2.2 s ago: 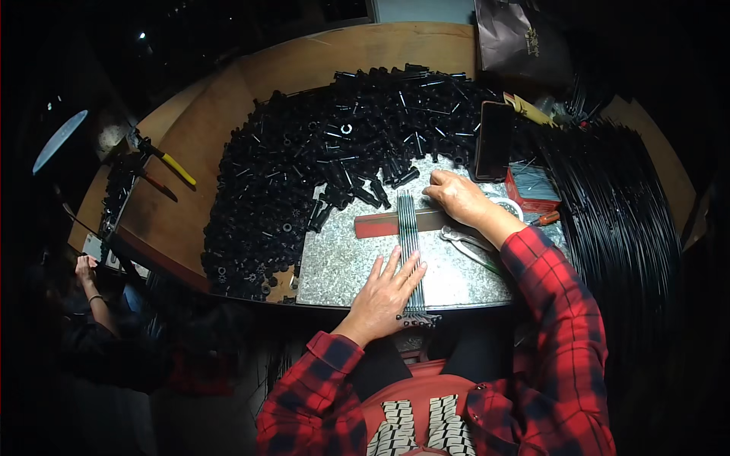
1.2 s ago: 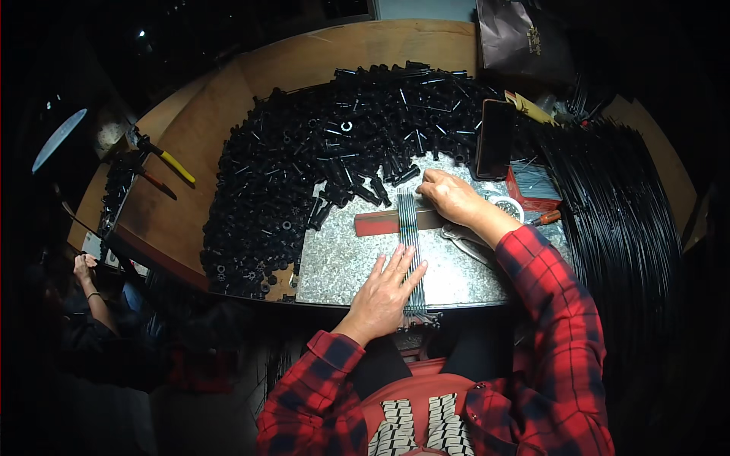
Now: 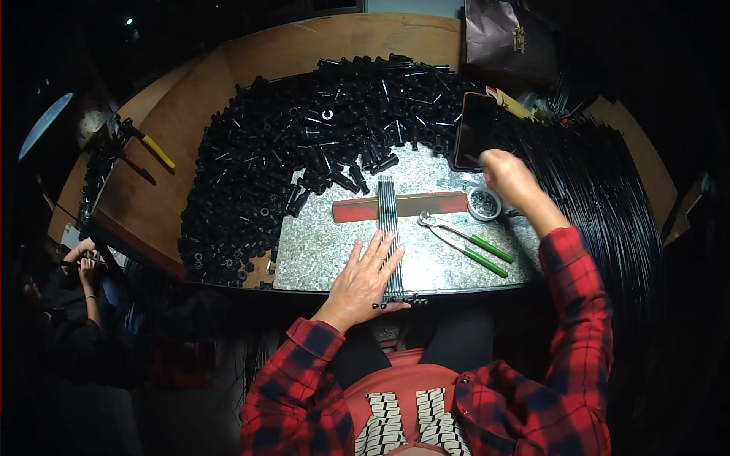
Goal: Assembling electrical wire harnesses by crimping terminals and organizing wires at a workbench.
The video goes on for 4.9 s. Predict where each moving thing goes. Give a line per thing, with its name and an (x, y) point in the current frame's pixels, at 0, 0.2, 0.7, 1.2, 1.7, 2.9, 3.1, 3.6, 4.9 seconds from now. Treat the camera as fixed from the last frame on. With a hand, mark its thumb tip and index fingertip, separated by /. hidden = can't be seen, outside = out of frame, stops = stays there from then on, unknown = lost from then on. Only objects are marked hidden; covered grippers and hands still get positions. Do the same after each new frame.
left hand: (406, 306)/(401, 248) (406, 305)/(399, 250) (381, 278)/(400, 249) (382, 278)/(400, 249) (381, 278)/(400, 249) (382, 282)/(401, 249) (389, 287)/(401, 248) (397, 303)/(403, 249) (428, 285)/(435, 265)
right hand: (495, 170)/(488, 166) (433, 180)/(423, 175) (419, 184)/(414, 177) (415, 185)/(407, 177) (413, 182)/(404, 174) (410, 181)/(398, 173) (410, 181)/(399, 173) (472, 172)/(450, 152) (530, 159)/(533, 158)

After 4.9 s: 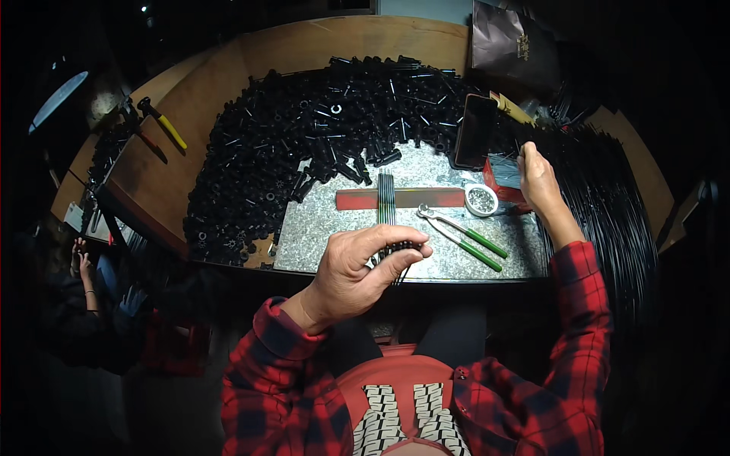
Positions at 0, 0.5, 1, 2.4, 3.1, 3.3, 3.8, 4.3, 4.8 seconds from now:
bundle of thin black rods: (387, 226) (392, 226) (390, 225) (391, 229) (382, 236) (384, 233) (454, 245) (318, 204) (363, 266)
thin silver wire: (521, 156) (432, 260) (429, 260) (452, 263) (384, 280) (397, 282) (486, 114) (215, 88) (211, 277)
left hand: (418, 260)/(426, 241) (418, 279)/(420, 264) (415, 278)/(421, 264) (432, 294)/(433, 268) (425, 308)/(429, 270) (413, 304)/(413, 254) (423, 289)/(421, 256) (350, 208)/(356, 218) (332, 255)/(345, 250)
right hand: (524, 159)/(527, 158) (466, 272)/(445, 256) (465, 274)/(444, 256) (482, 263)/(472, 251) (425, 289)/(405, 251) (421, 287)/(406, 268) (581, 173)/(545, 114) (455, 162)/(448, 117) (417, 255)/(387, 252)

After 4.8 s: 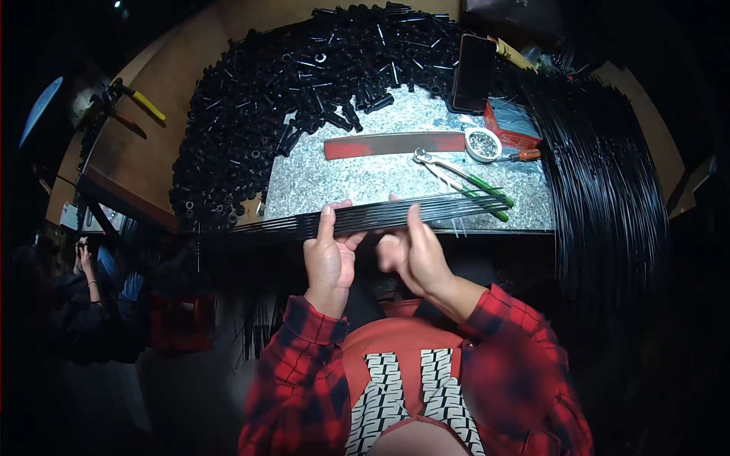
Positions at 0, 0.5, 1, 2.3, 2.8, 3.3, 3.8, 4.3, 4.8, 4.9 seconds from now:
bundle of thin black rods: (359, 218) (470, 154) (425, 224) (415, 220) (412, 223) (409, 221) (405, 229) (399, 235) stops
thin silver wire: (198, 245) hidden hidden hidden hidden hidden hidden (378, 203) stops
slim black plastic sleeve: hidden hidden hidden hidden hidden (328, 156) (365, 178) (371, 191) stops
left hand: (324, 208)/(339, 202) (434, 303)/(442, 293) (370, 232)/(379, 222) (265, 132)/(251, 134) (259, 141)/(258, 139) (337, 161)/(333, 143) (362, 176)/(363, 157) (362, 191)/(372, 172) stops
right hand: (417, 204)/(385, 201) (489, 100)/(461, 132) (399, 260)/(401, 259) (405, 219)/(404, 231) (406, 222)/(403, 233) (402, 219)/(399, 230) (397, 226)/(394, 237) (392, 225)/(389, 236) stops

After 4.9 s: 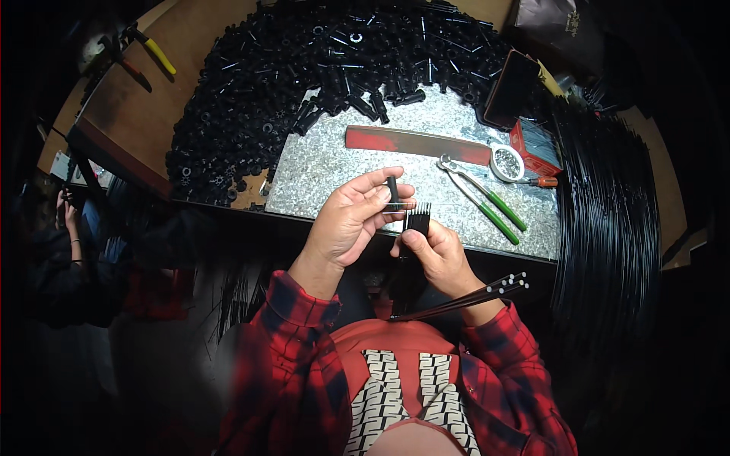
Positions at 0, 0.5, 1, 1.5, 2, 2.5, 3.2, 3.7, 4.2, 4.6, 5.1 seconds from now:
left hand: (384, 190)/(399, 171) (382, 187)/(392, 165) (386, 190)/(397, 169) (385, 191)/(395, 169) (387, 192)/(398, 173) (389, 204)/(403, 185) (399, 222)/(407, 203) (400, 226)/(403, 201) (381, 212)/(397, 207) (374, 213)/(399, 209) (379, 216)/(406, 210)
right hand: (406, 233)/(399, 240) (405, 232)/(398, 241) (404, 231)/(398, 239) (402, 232)/(397, 240) (402, 232)/(396, 239) (404, 233)/(396, 233) (399, 245)/(400, 243) (397, 243)/(400, 251) (393, 249)/(394, 250) (394, 241)/(396, 250) (399, 240)/(400, 258)

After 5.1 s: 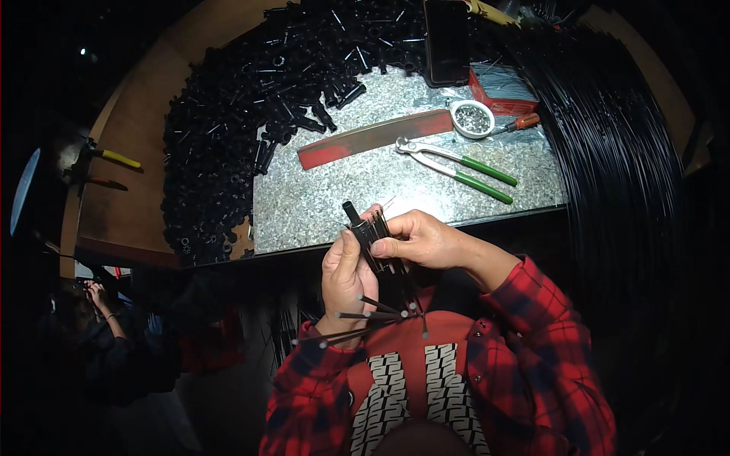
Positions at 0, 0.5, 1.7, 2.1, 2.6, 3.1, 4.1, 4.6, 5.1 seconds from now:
slim black plastic sleeve: (352, 215) (366, 207) (374, 204) hidden hidden hidden hidden hidden hidden
black plastic flanged tube: hidden hidden (364, 156) (356, 181) (360, 184) (358, 185) (355, 191) (359, 189) (350, 188)
left hand: (341, 232)/(370, 214) (349, 224)/(376, 213) (361, 223)/(390, 199) (363, 224)/(398, 213) (360, 226)/(398, 213) (361, 227)/(399, 216) (362, 228)/(399, 228) (357, 222)/(395, 216) (353, 216)/(385, 211)
right hand: (371, 247)/(383, 261) (385, 248)/(400, 254) (350, 155)/(340, 124) (355, 187)/(333, 156) (356, 191)/(346, 153) (352, 197)/(348, 156) (344, 202)/(344, 157) (348, 178)/(357, 161) (337, 175)/(336, 160)

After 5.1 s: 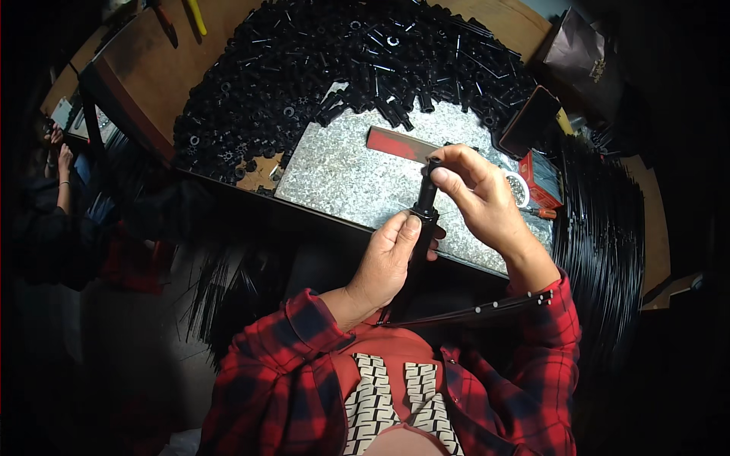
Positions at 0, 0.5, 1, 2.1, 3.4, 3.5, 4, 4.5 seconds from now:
bundle of thin black rods: (415, 260) (407, 257) (412, 260) (394, 264) (388, 263) (385, 263) (387, 258) (368, 246)
black plastic flanged tube: (428, 190) (421, 189) (426, 194) (395, 186) (379, 182) (377, 184) (370, 184) (356, 165)
left hand: (416, 214)/(437, 224) (406, 212)/(428, 215) (411, 220)/(434, 217) (382, 214)/(402, 205) (373, 209)/(396, 201) (371, 210)/(395, 202) (376, 214)/(402, 205) (336, 194)/(353, 177)
right hand: (432, 174)/(431, 160) (419, 233)/(419, 199) (422, 238)/(424, 223) (396, 239)/(399, 254) (398, 232)/(394, 252) (395, 233)/(394, 253) (391, 233)/(396, 250) (369, 213)/(380, 231)

